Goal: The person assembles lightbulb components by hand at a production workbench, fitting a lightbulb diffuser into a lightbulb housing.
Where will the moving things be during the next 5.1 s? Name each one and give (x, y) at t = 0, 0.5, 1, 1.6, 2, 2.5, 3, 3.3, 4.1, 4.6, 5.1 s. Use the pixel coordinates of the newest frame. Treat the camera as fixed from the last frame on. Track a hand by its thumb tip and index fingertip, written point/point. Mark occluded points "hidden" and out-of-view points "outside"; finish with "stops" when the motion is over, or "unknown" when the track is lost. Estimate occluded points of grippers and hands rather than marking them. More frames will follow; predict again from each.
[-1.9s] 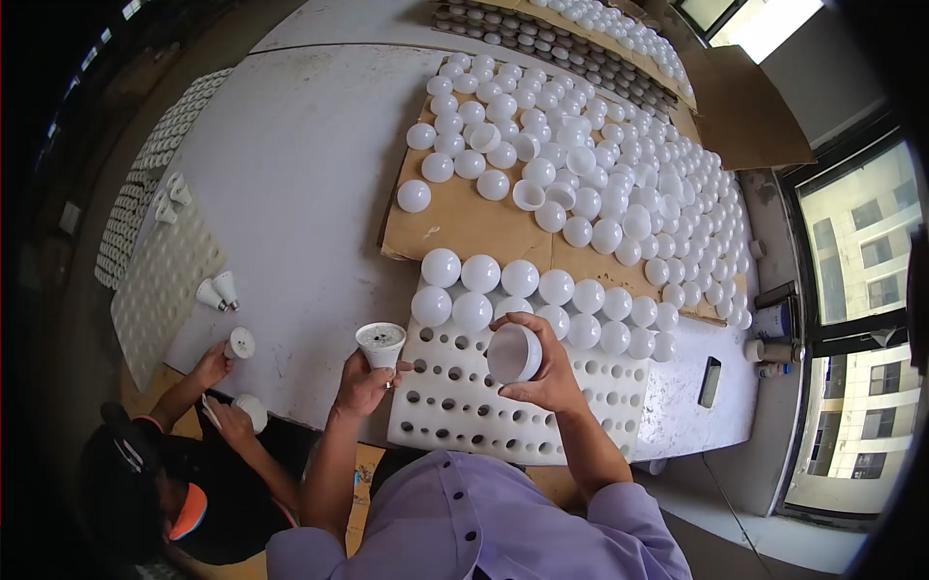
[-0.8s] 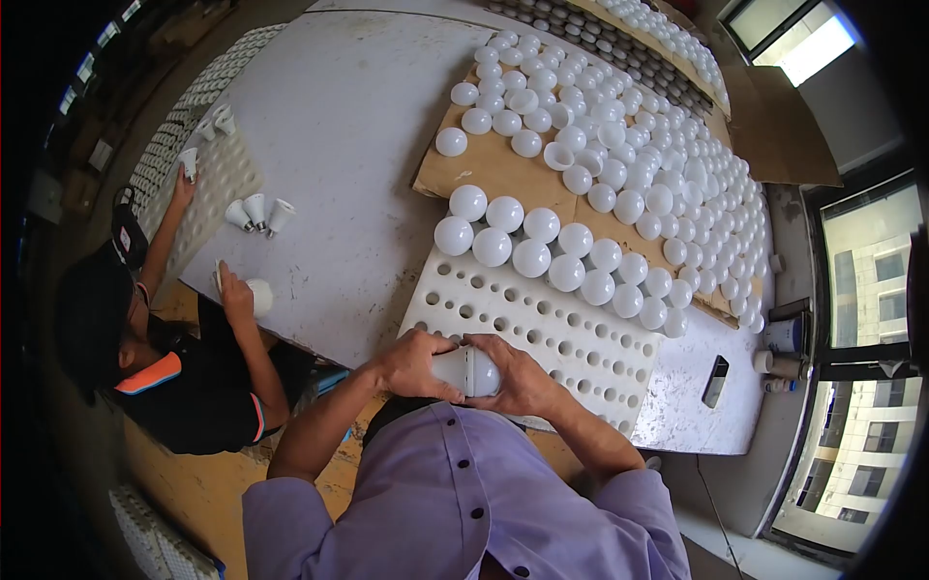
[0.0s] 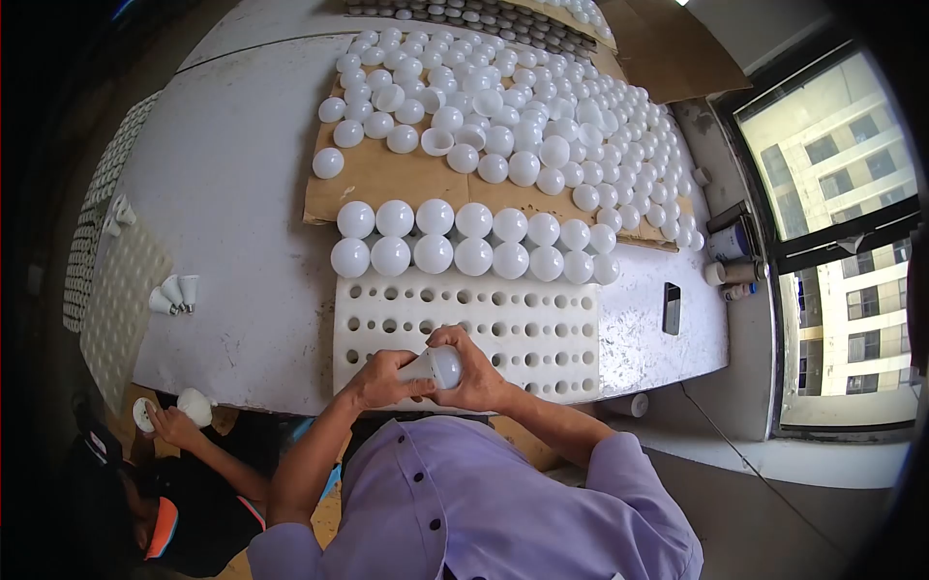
white lightbulb housing: (418, 370) (589, 328) stops
white dome diffuser: (446, 367) (605, 326) stops
white lightbulb housing: (189, 291) (189, 291) (189, 291) (189, 291) (184, 277) (248, 259) (308, 315) (297, 336) (385, 398) (387, 404) (409, 404)
white dome diffuser: (610, 220) (610, 220) (608, 219) (580, 199) (623, 215) (490, 292) (481, 344) (470, 350) (423, 387) (421, 399) (441, 401)
left hand: (436, 397)/(426, 381) (343, 348)/(330, 330) (329, 356)/(336, 363) (284, 325)/(271, 323) (203, 293)/(175, 287) (245, 285)/(240, 284) (313, 331)/(290, 301) (317, 350)/(309, 335) (395, 430)/(392, 390) (404, 434)/(395, 399) (427, 434)/(411, 398)
right hand: (430, 391)/(435, 346) (592, 334)/(612, 310) (603, 217)/(632, 201) (585, 215)/(597, 185) (635, 205)/(625, 196) (510, 280)/(478, 261) (488, 353)/(471, 311) (464, 383)/(458, 317) (417, 427)/(397, 363) (404, 430)/(379, 370) (420, 430)/(413, 389)

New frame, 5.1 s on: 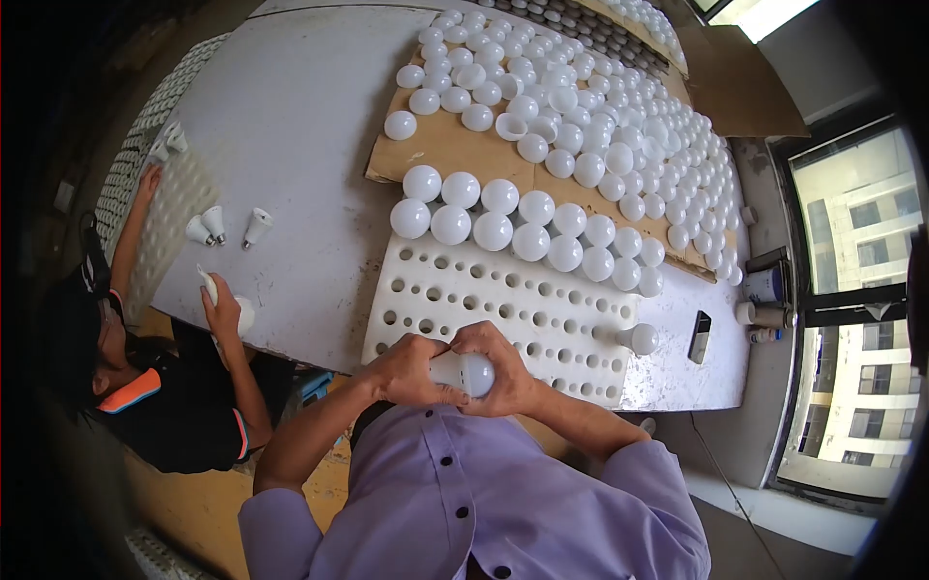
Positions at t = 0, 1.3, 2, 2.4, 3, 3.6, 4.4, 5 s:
white lightbulb housing: (447, 370) (595, 332) (595, 332) (595, 332) (595, 332) (595, 332) hidden hidden
white dome diffuser: (478, 374) (618, 331) (618, 331) (618, 331) (618, 331) (618, 331) hidden hidden
white lightbulb housing: (257, 226) (257, 226) (286, 237) (357, 319) (380, 405) (382, 421) hidden hidden
white dome diffuser: (589, 170) (589, 166) (569, 246) (487, 325) (463, 363) (456, 380) (582, 329) (589, 325)
left hand: (461, 403)/(450, 365) (320, 296)/(306, 283) (295, 266)/(277, 248) (404, 359)/(412, 331) (430, 405)/(432, 367) (436, 412)/(430, 373) (414, 345)/(410, 327) (367, 297)/(358, 283)
right hand: (454, 397)/(460, 352) (581, 175)/(600, 152) (571, 254)/(573, 221) (479, 365)/(478, 295) (449, 408)/(444, 338) (433, 411)/(424, 354) (572, 341)/(587, 310) (596, 199)/(615, 172)

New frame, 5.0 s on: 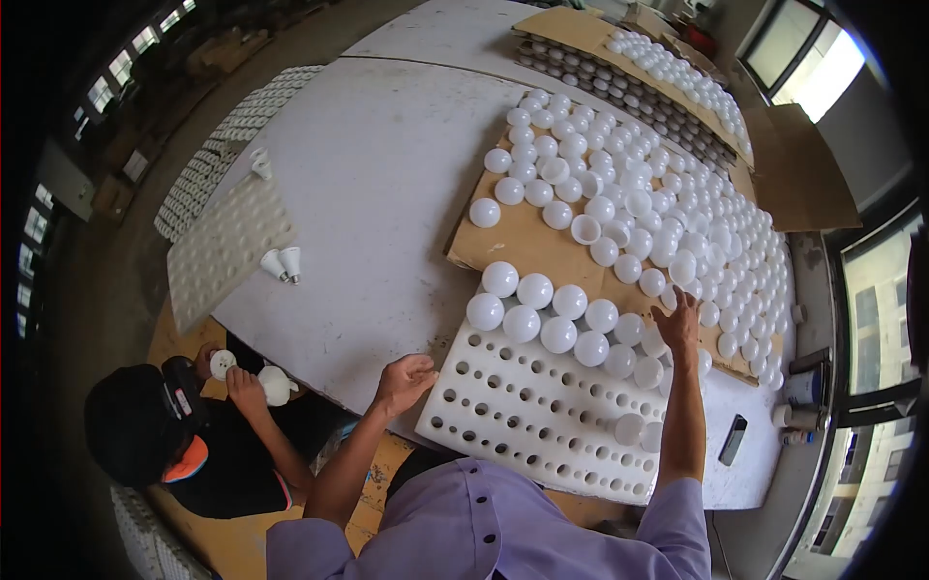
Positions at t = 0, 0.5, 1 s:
white lightbulb housing: (290, 262) (290, 256) (342, 258)
white dome diffuser: (652, 283) (640, 281) (641, 303)
left hand: (434, 377)/(427, 361) (310, 271)/(285, 265) (349, 270)/(335, 271)
right hand: (656, 311)/(677, 286) (632, 292)/(647, 264) (653, 306)/(650, 287)

